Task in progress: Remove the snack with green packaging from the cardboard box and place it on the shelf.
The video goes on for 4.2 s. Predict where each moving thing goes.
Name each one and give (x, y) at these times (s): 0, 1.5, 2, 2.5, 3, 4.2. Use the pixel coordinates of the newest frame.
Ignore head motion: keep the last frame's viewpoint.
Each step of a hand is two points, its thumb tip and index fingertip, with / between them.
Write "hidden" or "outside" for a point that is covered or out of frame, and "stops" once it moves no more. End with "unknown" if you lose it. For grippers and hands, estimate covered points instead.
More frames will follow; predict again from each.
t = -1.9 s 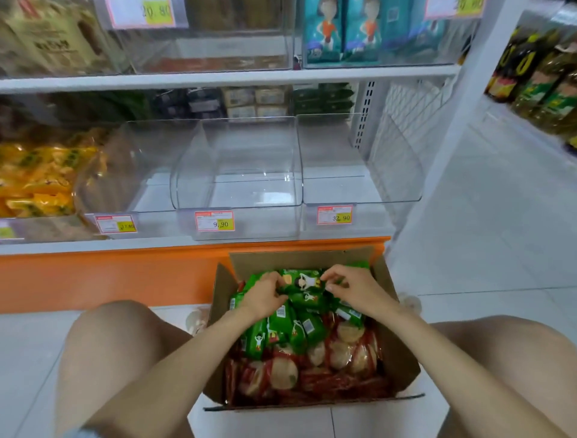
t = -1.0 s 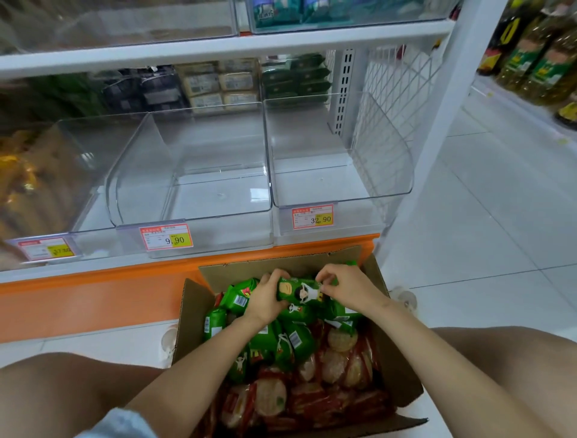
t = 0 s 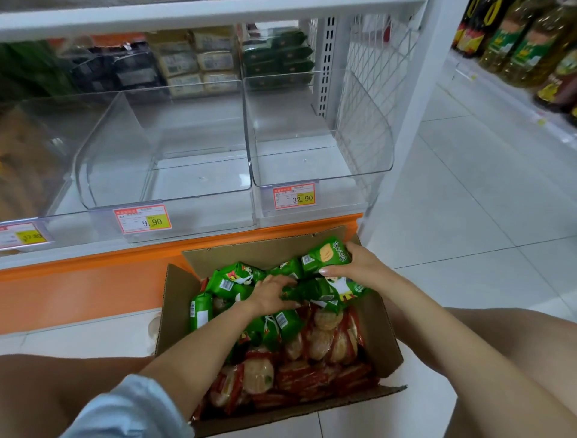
green snack packet: (325, 256) (262, 173) outside outside outside outside
green snack packet: (302, 292) (177, 187) outside outside outside outside
left hand: (299, 302)/(297, 280) (197, 186)/(174, 137) outside outside outside outside
right hand: (319, 269)/(328, 251) (239, 173)/(249, 115) unknown

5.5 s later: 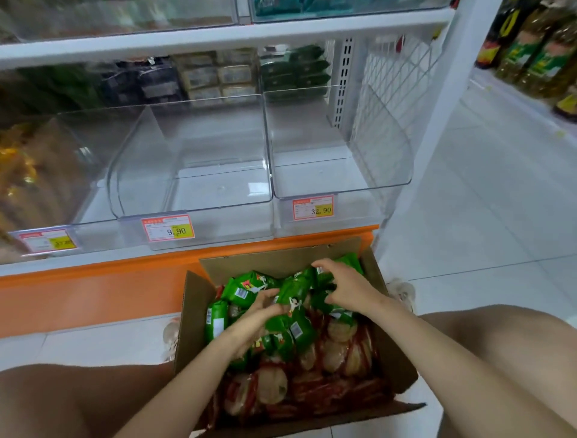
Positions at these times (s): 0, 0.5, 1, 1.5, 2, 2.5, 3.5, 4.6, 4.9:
green snack packet: (295, 291) (301, 315) (335, 292) (335, 293) (334, 301) (331, 293) outside outside outside
green snack packet: (302, 332) (302, 330) (302, 328) (306, 337) (305, 341) (294, 330) outside outside outside
left hand: (295, 309)/(285, 291) (293, 318)/(308, 305) (306, 326)/(292, 301) (316, 343)/(311, 319) (318, 347)/(300, 325) (287, 330)/(290, 301) outside outside outside
right hand: (326, 299)/(309, 263) (314, 320)/(298, 292) (333, 288)/(341, 262) (330, 287)/(338, 264) (329, 295)/(339, 263) (330, 299)/(324, 268) outside outside outside

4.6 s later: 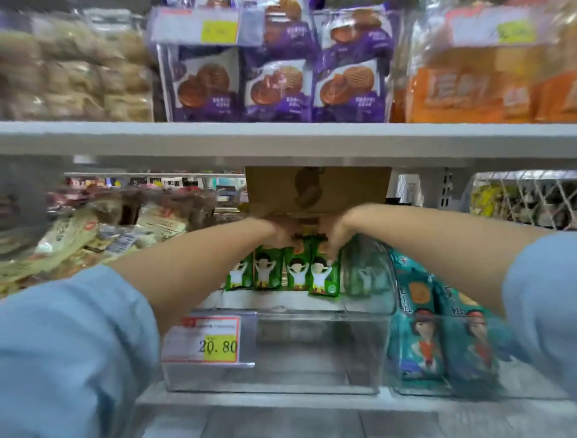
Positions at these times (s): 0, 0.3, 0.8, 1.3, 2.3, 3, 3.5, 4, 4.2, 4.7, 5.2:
green snack packet: hidden hidden hidden outside outside outside outside outside outside outside (366, 241)
green snack packet: hidden hidden hidden outside outside outside outside outside outside outside (262, 261)
left hand: (301, 244)/(299, 237) (306, 230)/(301, 227) (353, 344)/(346, 294) outside outside outside outside outside outside outside (286, 231)/(268, 205)
right hand: (326, 259)/(329, 241) (322, 247)/(324, 227) (416, 372)/(393, 334) outside outside outside outside outside outside outside (385, 233)/(397, 186)

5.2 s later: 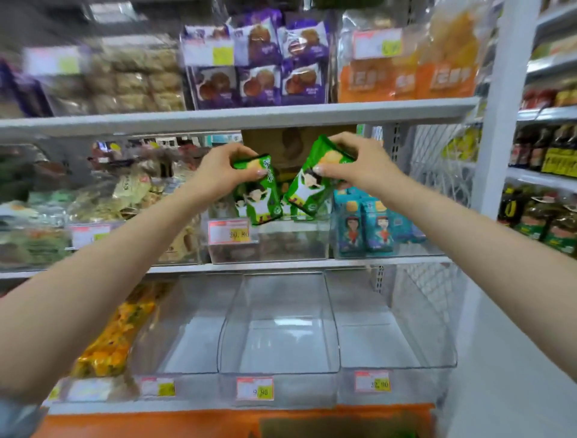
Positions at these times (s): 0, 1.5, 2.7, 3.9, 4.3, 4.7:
green snack packet: (316, 176) (262, 209) stops
green snack packet: (258, 190) (240, 211) stops
left hand: (268, 171)/(258, 158) (241, 189)/(241, 177) outside outside outside outside
right hand: (312, 168)/(320, 145) (259, 184)/(254, 167) outside outside/(370, 435) outside/(363, 433) outside

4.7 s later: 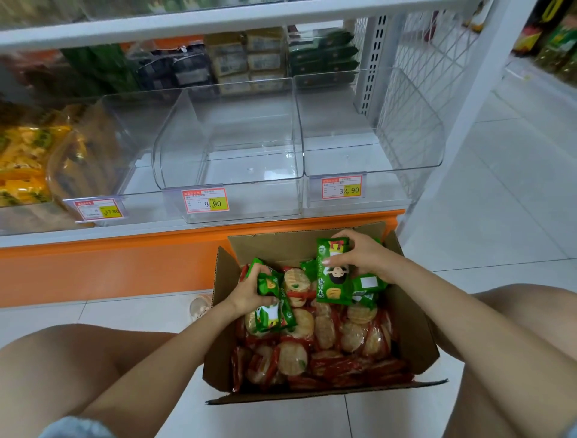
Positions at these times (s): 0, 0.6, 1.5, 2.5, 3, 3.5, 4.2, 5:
green snack packet: (334, 271) (324, 263) outside outside stops
green snack packet: (268, 303) (299, 282) outside outside outside outside stops
green snack packet: (368, 284) (368, 284) (368, 284) (368, 284) (368, 284) (368, 284) (368, 284) (366, 260)
left hand: (277, 300)/(269, 275) (306, 279)/(298, 248) outside outside outside outside (314, 267)/(311, 256) (359, 282)/(350, 263)
right hand: (322, 264)/(328, 245) (320, 274)/(327, 248) outside outside outside (286, 25)/(278, 15) (360, 239)/(357, 232) (381, 256)/(374, 226)

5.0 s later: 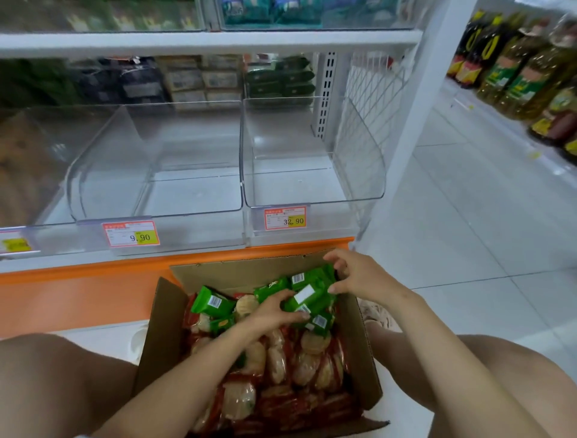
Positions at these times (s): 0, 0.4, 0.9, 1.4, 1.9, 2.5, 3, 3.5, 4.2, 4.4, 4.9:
green snack packet: (308, 296) (305, 284) (300, 289) (301, 282) (295, 291) (256, 245) outside outside outside stops
green snack packet: (238, 358) (238, 358) (238, 358) (232, 344) (228, 341) (175, 246) outside outside outside stops
left hand: (307, 315)/(300, 293) (299, 300)/(299, 291) (277, 282)/(293, 292) (241, 336)/(222, 319) (238, 344)/(231, 316) (196, 260)/(162, 165) outside outside (123, 93)/(115, 48) (208, 227)/(205, 206) (214, 309)/(199, 288)
right hand: (326, 290)/(320, 257) (309, 271)/(310, 248) (305, 302)/(302, 270) (293, 290)/(300, 262) (285, 294)/(289, 269) (240, 250)/(247, 211) outside outside (169, 95)/(140, 50) (251, 230)/(243, 207) (263, 305)/(258, 289)

